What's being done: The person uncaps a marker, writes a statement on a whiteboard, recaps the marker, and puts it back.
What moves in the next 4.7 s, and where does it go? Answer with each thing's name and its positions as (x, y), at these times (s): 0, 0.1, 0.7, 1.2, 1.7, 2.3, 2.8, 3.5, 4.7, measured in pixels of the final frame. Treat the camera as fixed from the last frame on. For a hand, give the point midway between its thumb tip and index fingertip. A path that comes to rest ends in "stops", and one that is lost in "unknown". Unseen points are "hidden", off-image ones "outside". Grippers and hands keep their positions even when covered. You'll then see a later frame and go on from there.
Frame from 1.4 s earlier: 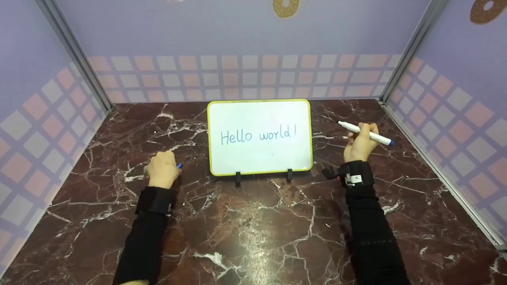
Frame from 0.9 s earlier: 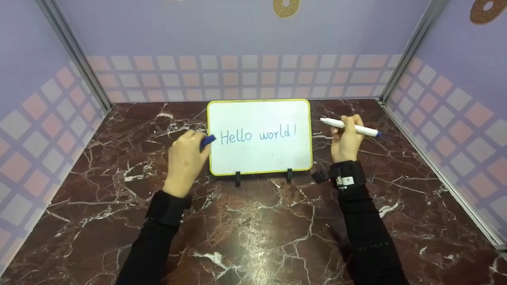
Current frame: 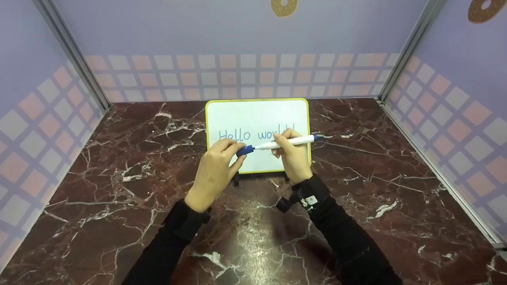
white marker with blue end: (288, 142) (284, 143) (280, 147) (277, 149) (277, 147) (266, 141) (260, 144) (311, 113) (322, 147)
blue marker cap: (245, 150) (245, 151) (251, 153) (249, 153) (249, 151) (238, 146) (239, 146) (296, 103) (319, 139)
left hand: (242, 148) (243, 149) (249, 150) (247, 149) (246, 149) (236, 142) (236, 143) (199, 117) unknown
right hand: (275, 136) (273, 138) (267, 141) (263, 145) (261, 140) (265, 135) (257, 140) (311, 113) (322, 143)

